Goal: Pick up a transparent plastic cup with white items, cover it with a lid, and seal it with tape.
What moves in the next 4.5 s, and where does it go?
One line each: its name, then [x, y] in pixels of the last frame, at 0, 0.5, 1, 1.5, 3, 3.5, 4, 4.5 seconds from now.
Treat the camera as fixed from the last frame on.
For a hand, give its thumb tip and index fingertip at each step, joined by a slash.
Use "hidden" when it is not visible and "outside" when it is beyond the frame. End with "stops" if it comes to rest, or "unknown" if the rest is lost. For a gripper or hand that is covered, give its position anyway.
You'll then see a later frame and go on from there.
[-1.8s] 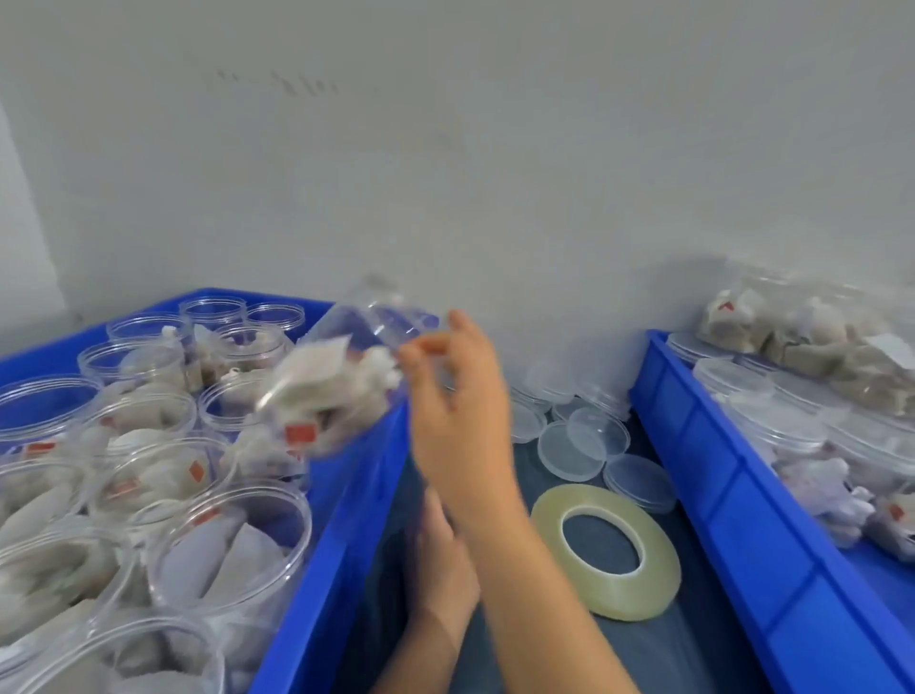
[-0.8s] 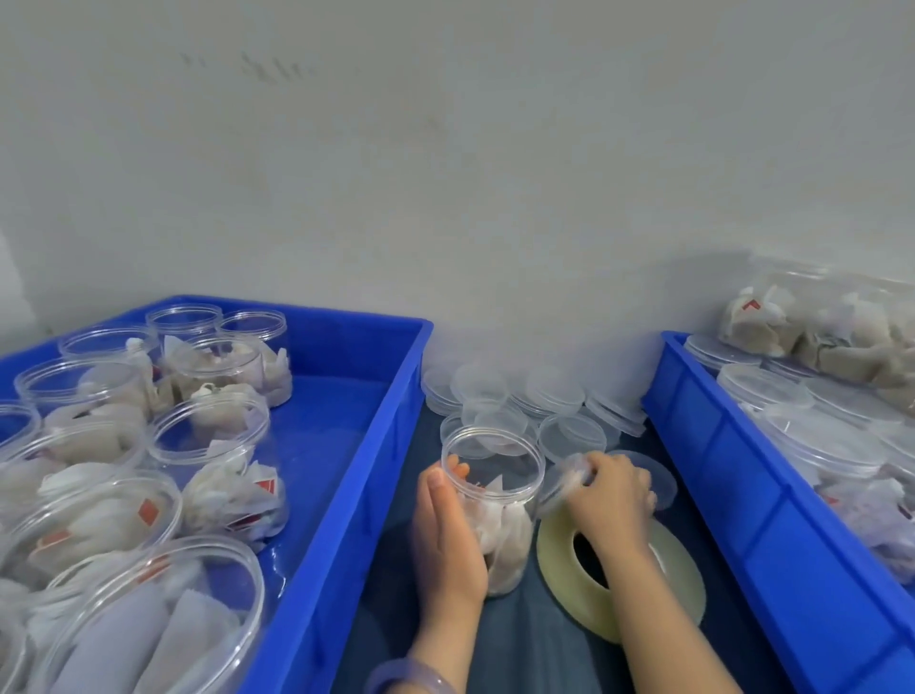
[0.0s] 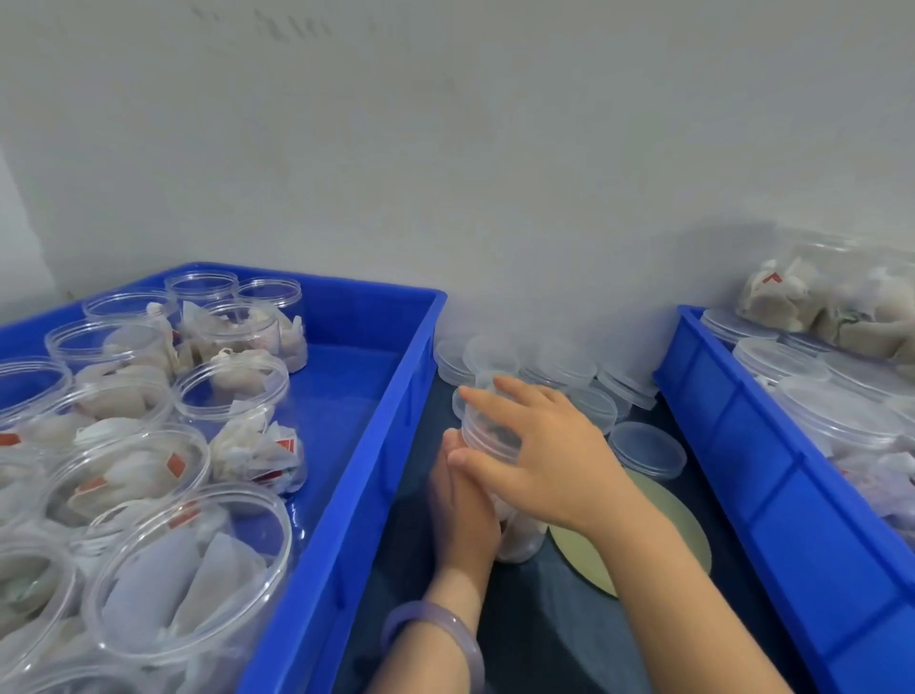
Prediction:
clear plastic cup with white sachets: [512, 508] [508, 510] [513, 526] [516, 521] [521, 519] [519, 516] [514, 490] [530, 458]
translucent round plastic lid: [500, 426] [501, 430] [513, 448] [540, 421] [516, 438] [518, 443] [523, 435] [516, 386]
left hand: [459, 437]/[486, 454] [458, 415]/[508, 417] [462, 429]/[516, 437] [477, 425]/[525, 446] [460, 437]/[511, 468] [453, 431]/[513, 445] [568, 482]/[514, 375] [578, 408]/[485, 350]
right hand: [449, 448]/[448, 381] [458, 464]/[436, 430] [471, 482]/[448, 436] [505, 460]/[486, 397] [466, 455]/[496, 390] [468, 479]/[501, 406] [480, 507]/[512, 433] [487, 464]/[526, 406]

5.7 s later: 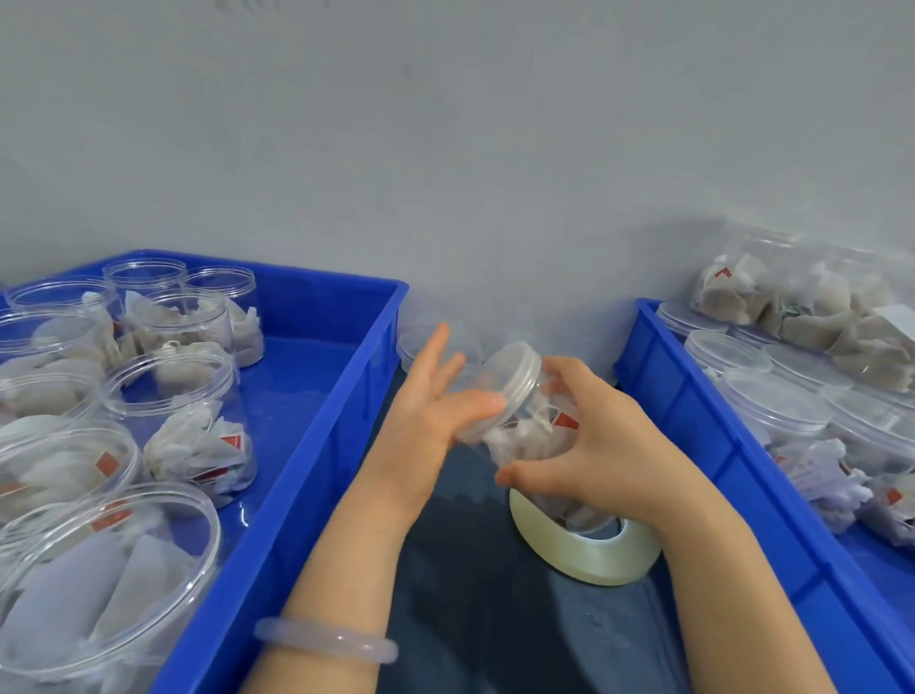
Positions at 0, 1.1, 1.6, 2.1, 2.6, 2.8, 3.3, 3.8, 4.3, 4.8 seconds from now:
clear plastic cup with white sachets: [543, 444] [532, 453] [535, 458] [540, 451] [524, 457] [510, 473] [449, 459] stops
translucent round plastic lid: [499, 389] [489, 397] [491, 393] [498, 373] [493, 375] [493, 390] [444, 406] [456, 409] stops
yellowish roll of clear tape: [586, 525] [586, 525] [586, 525] [586, 525] [586, 525] [586, 525] [577, 506] [557, 489] [557, 487] [559, 504]
left hand: [524, 401]/[459, 318] [512, 350]/[478, 358] [541, 376]/[492, 372] [529, 398]/[460, 316] [552, 401]/[487, 349] [553, 416]/[495, 364] [446, 401]/[393, 371] [566, 527]/[535, 442] [533, 527]/[523, 464] [523, 529]/[521, 524]
right hand: [492, 481]/[522, 358] [478, 502]/[497, 363] [480, 501]/[505, 375] [503, 473]/[514, 363] [472, 477]/[507, 381] [462, 492]/[482, 404] [523, 532]/[542, 506] [566, 528]/[552, 508] [551, 532]/[536, 500] [551, 548]/[546, 525]

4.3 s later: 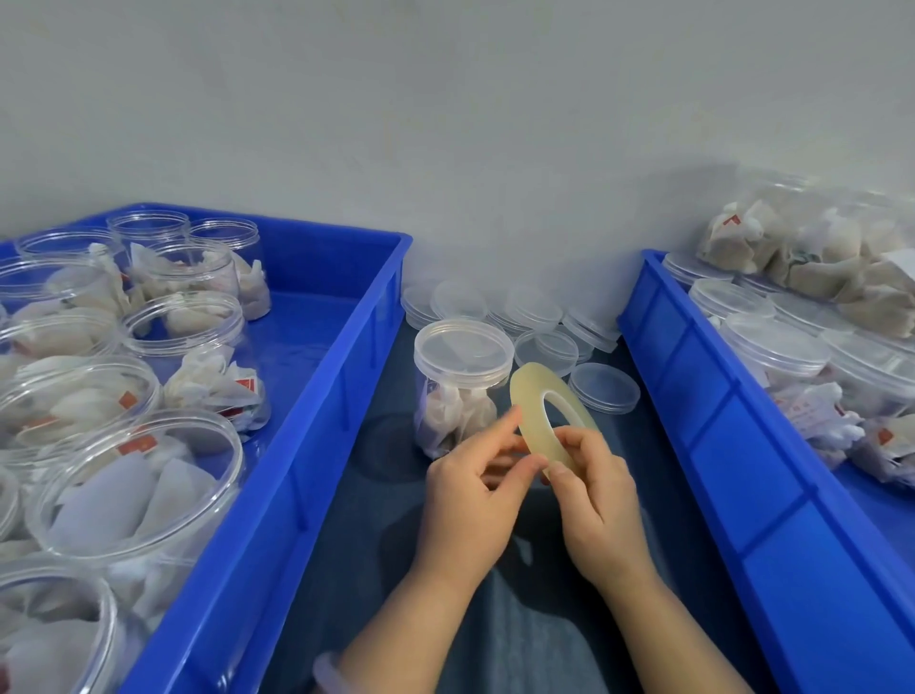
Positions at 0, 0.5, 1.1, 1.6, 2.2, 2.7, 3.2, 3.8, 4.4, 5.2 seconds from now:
yellowish roll of clear tape: [558, 422] [559, 437] [558, 437] [558, 442] [556, 438] [550, 431] [585, 439] [556, 391] [583, 393] [581, 414]
left hand: [534, 460]/[526, 400] [525, 462]/[523, 456] [525, 460]/[525, 436] [509, 449]/[517, 462] [506, 443]/[515, 449] [500, 434]/[506, 442] [496, 421]/[505, 430] [503, 409]/[487, 348] [501, 391]/[480, 352] [485, 389]/[477, 357]
right hand: [551, 462]/[537, 437] [551, 475]/[547, 458] [551, 475]/[545, 453] [534, 474]/[542, 456] [524, 456]/[537, 423] [519, 446]/[498, 424] [516, 430]/[503, 444] [497, 393]/[490, 401] [495, 382]/[494, 390] [517, 383]/[511, 389]

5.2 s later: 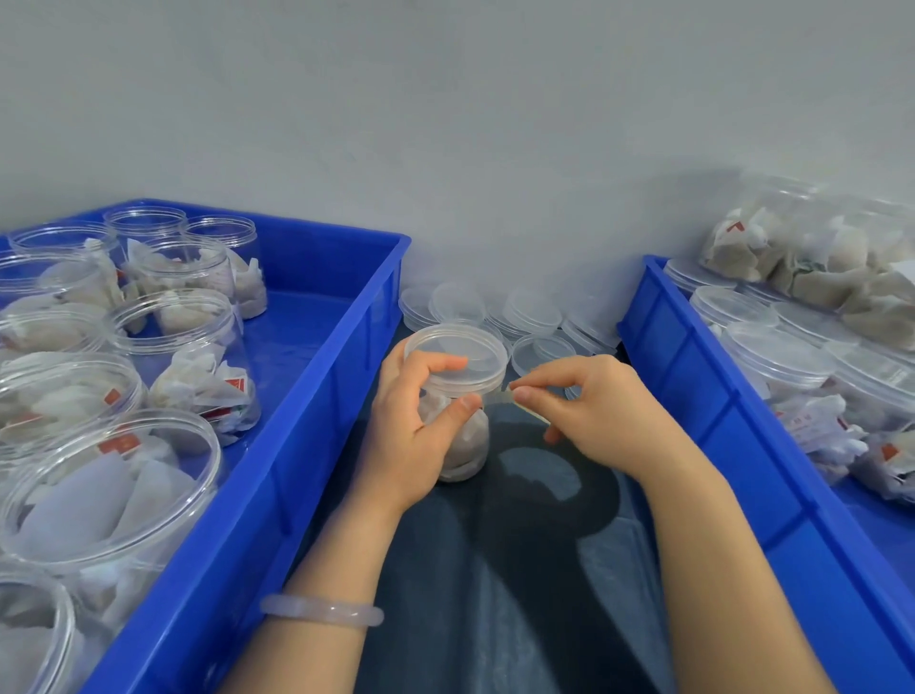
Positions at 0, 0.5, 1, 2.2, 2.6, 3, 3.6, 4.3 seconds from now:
clear plastic cup with white sachets: [455, 408] [457, 406] [487, 438] [469, 415] [487, 428] [501, 428] [474, 431] [482, 452]
translucent round plastic lid: [456, 356] [456, 356] [482, 366] [484, 337] [508, 345] [521, 339] [479, 355] [492, 371]
yellowish roll of clear tape: [575, 422] [560, 396] [591, 388] [577, 443] [643, 416] [643, 442] [621, 426] [621, 425]
left hand: [478, 394]/[469, 362] [519, 404]/[466, 365] [502, 403]/[465, 339] [522, 366]/[460, 294] [530, 374]/[496, 298] [559, 395]/[517, 299] [521, 366]/[479, 284] [526, 409]/[531, 351]
right hand: [510, 389]/[504, 395] [503, 379]/[492, 371] [541, 395]/[530, 356] [510, 409]/[519, 318] [560, 371]/[556, 338] [573, 378]/[544, 347] [552, 414]/[515, 348] [542, 417]/[524, 370]

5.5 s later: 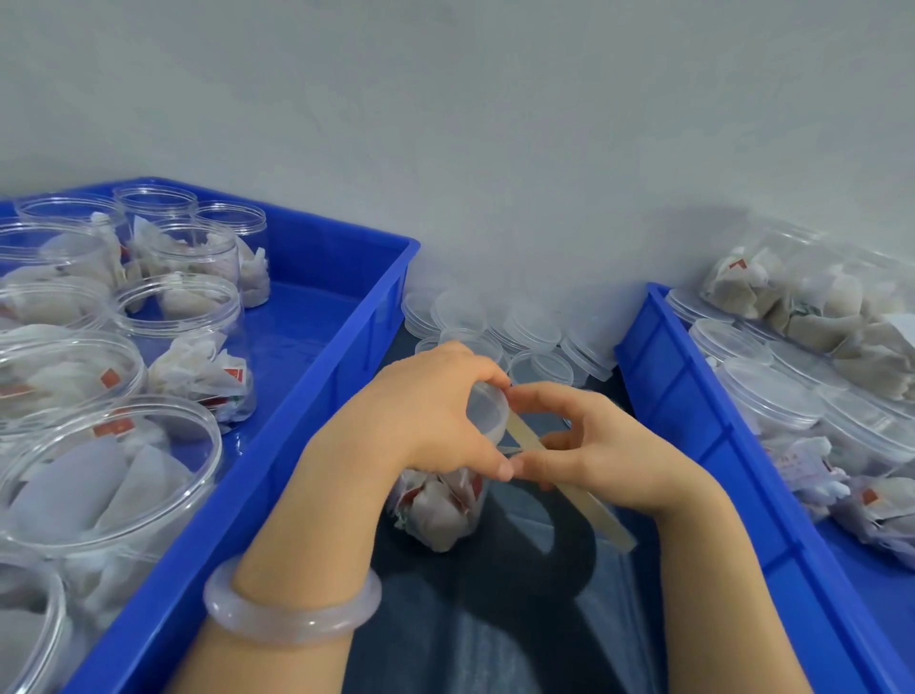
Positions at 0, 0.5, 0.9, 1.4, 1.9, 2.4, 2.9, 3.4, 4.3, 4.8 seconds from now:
clear plastic cup with white sachets: [443, 479] [451, 468] [457, 459] [442, 418] [471, 442] [457, 409] [458, 410] [457, 405] [455, 411] [454, 440]
translucent round plastic lid: [483, 411] [456, 401] [435, 393] [410, 385] [436, 372] [460, 359] [459, 361] [458, 358] [460, 365] [465, 391]
yellowish roll of clear tape: [568, 478] [582, 501] [599, 496] [581, 505] [569, 511] stops
left hand: [520, 473]/[523, 381] [497, 440]/[517, 406] [501, 429]/[514, 408] [493, 383]/[496, 383] [567, 358]/[575, 318] [451, 347]/[424, 309] [451, 347]/[429, 320] [442, 343]/[422, 320] [454, 353]/[426, 320] [441, 292]/[467, 318]
right hand: [496, 466]/[484, 398] [500, 470]/[503, 437] [511, 428]/[494, 436] [526, 460]/[510, 468] [478, 498]/[467, 471] [485, 404]/[500, 367] [498, 400]/[491, 401] [491, 417]/[490, 426] [511, 386]/[519, 393] [524, 327]/[497, 324]

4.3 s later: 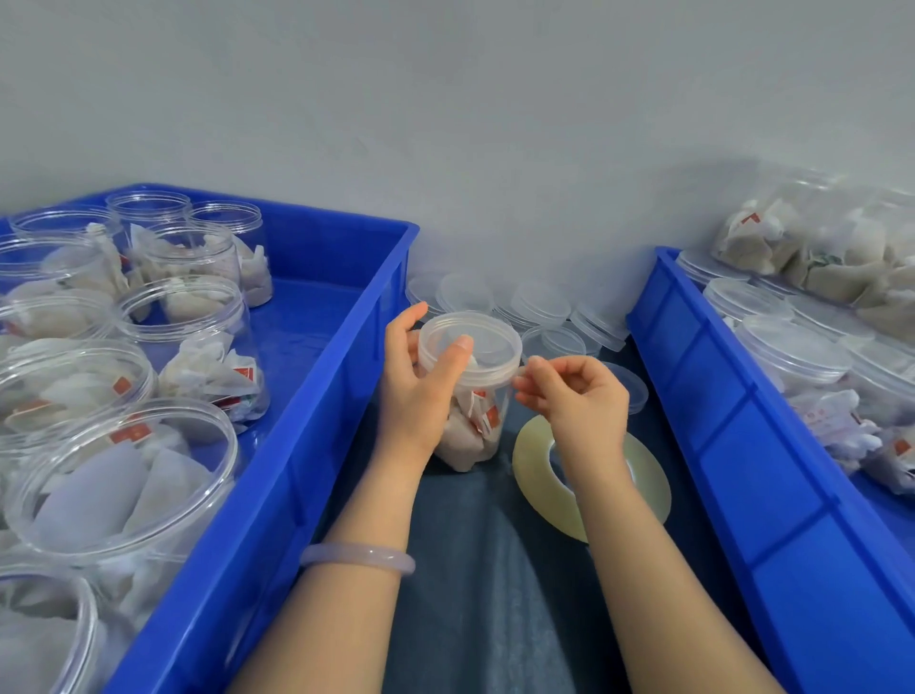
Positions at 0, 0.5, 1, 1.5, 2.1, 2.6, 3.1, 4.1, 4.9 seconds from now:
clear plastic cup with white sachets: [469, 393] [470, 422] [481, 440] [486, 437] [503, 410] [500, 444] [506, 431] [519, 452] [654, 397]
translucent round plastic lid: [470, 346] [478, 371] [486, 398] [491, 390] [519, 355] [511, 388] [511, 367] [532, 400] [702, 338]
left hand: [464, 334]/[432, 303] [446, 271]/[474, 297] [469, 296]/[501, 328] [414, 279]/[463, 326] [486, 252]/[538, 306] [479, 277]/[498, 349] [452, 245]/[507, 320] [505, 285]/[574, 330] [677, 187]/[642, 248]
right hand: [525, 363]/[533, 369] [534, 300]/[505, 301] [575, 297]/[507, 291] [571, 302]/[498, 294] [606, 269]/[530, 263] [593, 300]/[482, 343] [614, 278]/[511, 287] [628, 293]/[487, 338] [849, 206]/[727, 254]

